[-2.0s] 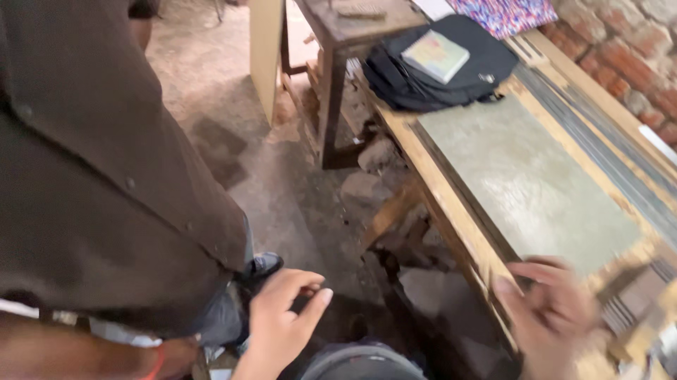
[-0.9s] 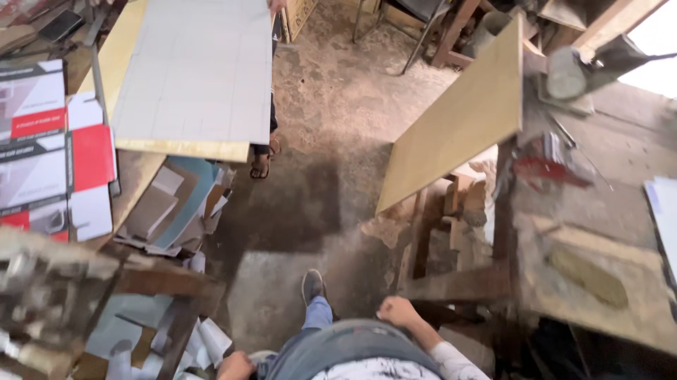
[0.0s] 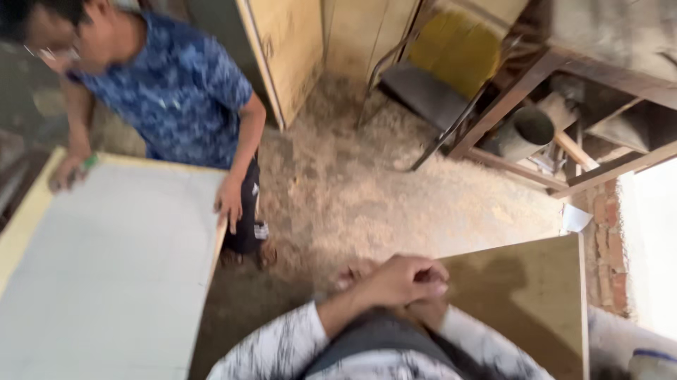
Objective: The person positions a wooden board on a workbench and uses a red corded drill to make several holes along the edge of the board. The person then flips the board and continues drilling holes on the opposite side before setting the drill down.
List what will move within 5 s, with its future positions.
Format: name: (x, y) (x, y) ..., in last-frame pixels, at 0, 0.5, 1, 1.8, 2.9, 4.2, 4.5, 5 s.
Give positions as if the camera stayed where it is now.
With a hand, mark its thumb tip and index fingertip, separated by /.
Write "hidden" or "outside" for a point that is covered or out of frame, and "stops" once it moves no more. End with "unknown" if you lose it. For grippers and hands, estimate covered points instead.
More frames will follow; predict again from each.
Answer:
plywood board with white paper template: hidden (122, 13) (122, 13) (122, 13) (150, 15) outside outside outside
left hand: (439, 297)/(441, 287) (442, 97)/(441, 103) outside outside outside outside outside outside
right hand: (372, 304)/(351, 307) (314, 88)/(303, 99) (281, 25)/(278, 29) outside outside outside outside outside

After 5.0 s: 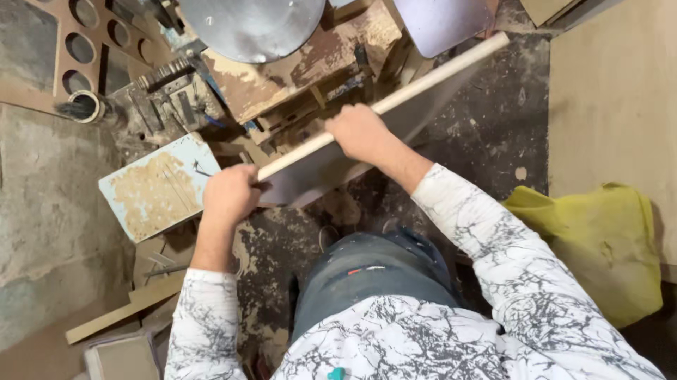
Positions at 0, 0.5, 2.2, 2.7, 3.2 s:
plywood board with white paper template: (365, 142) (374, 47) hidden hidden (413, 0)
red corded drill: hidden hidden (462, 28) (467, 43) (532, 63)
left hand: (260, 191)/(250, 187) (259, 112)/(227, 80) unknown
right hand: (341, 142)/(338, 138) (385, 134)/(379, 126) (456, 42)/(461, 35) (470, 50)/(474, 48) (536, 76)/(535, 76)

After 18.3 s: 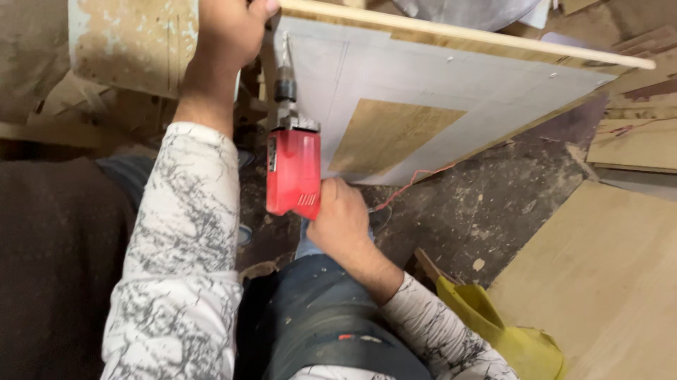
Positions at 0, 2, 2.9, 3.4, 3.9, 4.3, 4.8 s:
plywood board with white paper template: (407, 121) (410, 131) (424, 188) (551, 238) (480, 210) (460, 193) (462, 185)
red corded drill: (293, 164) (433, 281) (497, 326) (513, 344) (491, 374) outside (472, 379)
left hand: (271, 2)/outside outside (274, 165)/(278, 146) (567, 237)/(527, 219) (582, 223)/(588, 217) (428, 181)/(428, 176) (340, 173)/(337, 171)
right hand: (314, 207)/(321, 193) (437, 320)/(440, 307) (490, 359)/(489, 348) (500, 376)/(501, 364) outside outside outside

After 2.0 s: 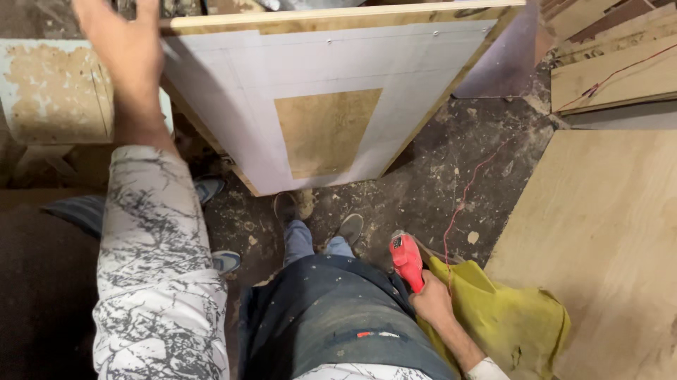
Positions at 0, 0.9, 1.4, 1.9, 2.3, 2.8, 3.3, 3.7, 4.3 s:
plywood board with white paper template: (328, 116) (357, 167) (460, 182) (418, 176) (418, 167) (424, 161) (438, 168) (415, 186) (279, 132)
red corded drill: (406, 259) (482, 288) (503, 303) (489, 338) (476, 369) (472, 348) (475, 315) (472, 286) (470, 297)
left hand: outside (185, 176)/(195, 158) (473, 178)/(431, 170) (524, 165)/(527, 159) (383, 164)/(382, 159) (296, 175)/(294, 175) (299, 177)/(300, 176) (392, 151)/(375, 157) (442, 103)/(435, 98)
right hand: (417, 295)/(418, 282) (481, 323)/(479, 311) (496, 337)/(495, 326) (481, 376)/(482, 364) outside outside/(468, 375) (469, 353)/(471, 338) (466, 319)/(467, 305) (461, 330)/(462, 319)

